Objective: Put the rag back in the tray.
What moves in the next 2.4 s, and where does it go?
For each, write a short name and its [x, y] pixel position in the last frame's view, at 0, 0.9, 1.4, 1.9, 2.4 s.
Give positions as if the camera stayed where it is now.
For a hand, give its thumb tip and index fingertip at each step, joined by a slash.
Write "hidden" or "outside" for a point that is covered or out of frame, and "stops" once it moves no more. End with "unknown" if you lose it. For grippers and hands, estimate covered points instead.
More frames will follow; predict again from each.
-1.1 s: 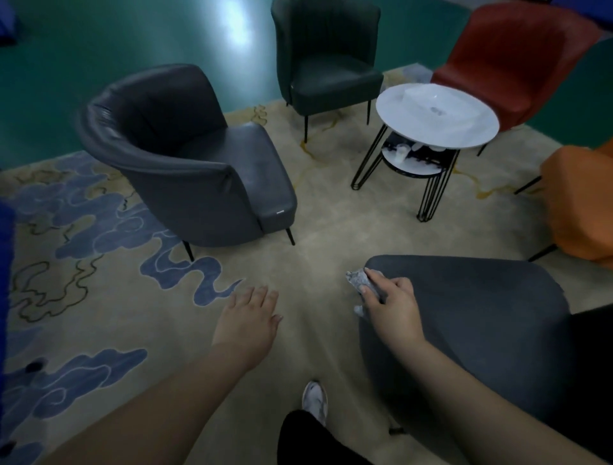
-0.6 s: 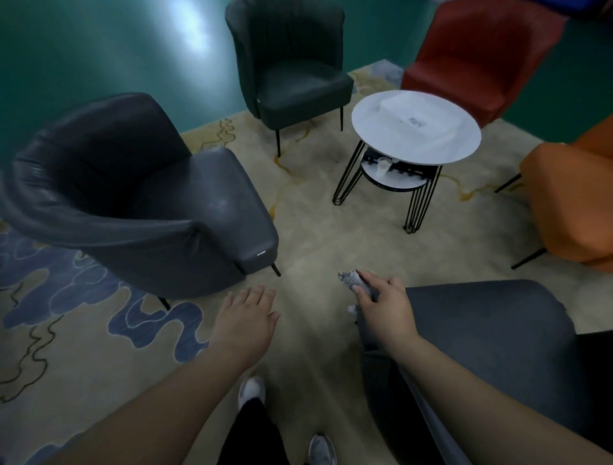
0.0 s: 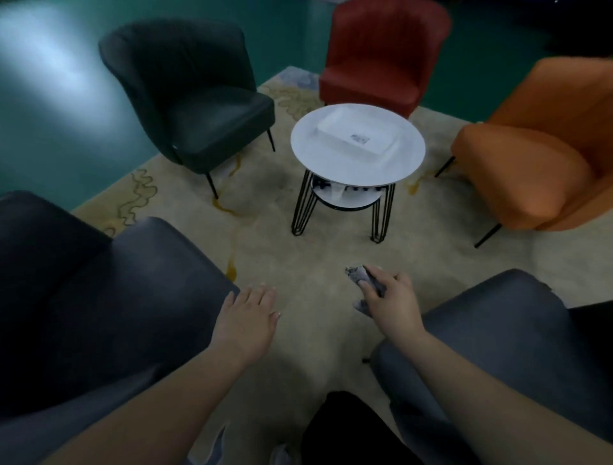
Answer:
gray rag: [364, 284] [359, 146] [370, 121] [378, 106] [375, 118]
left hand: [278, 307]/[275, 283] [300, 148]/[300, 139] [320, 119]/[322, 113] [339, 104]/[340, 99] [340, 129]/[346, 121]
right hand: [366, 282]/[369, 267] [358, 144]/[363, 134] [370, 119]/[375, 111] [375, 109]/[381, 99] [374, 120]/[379, 114]

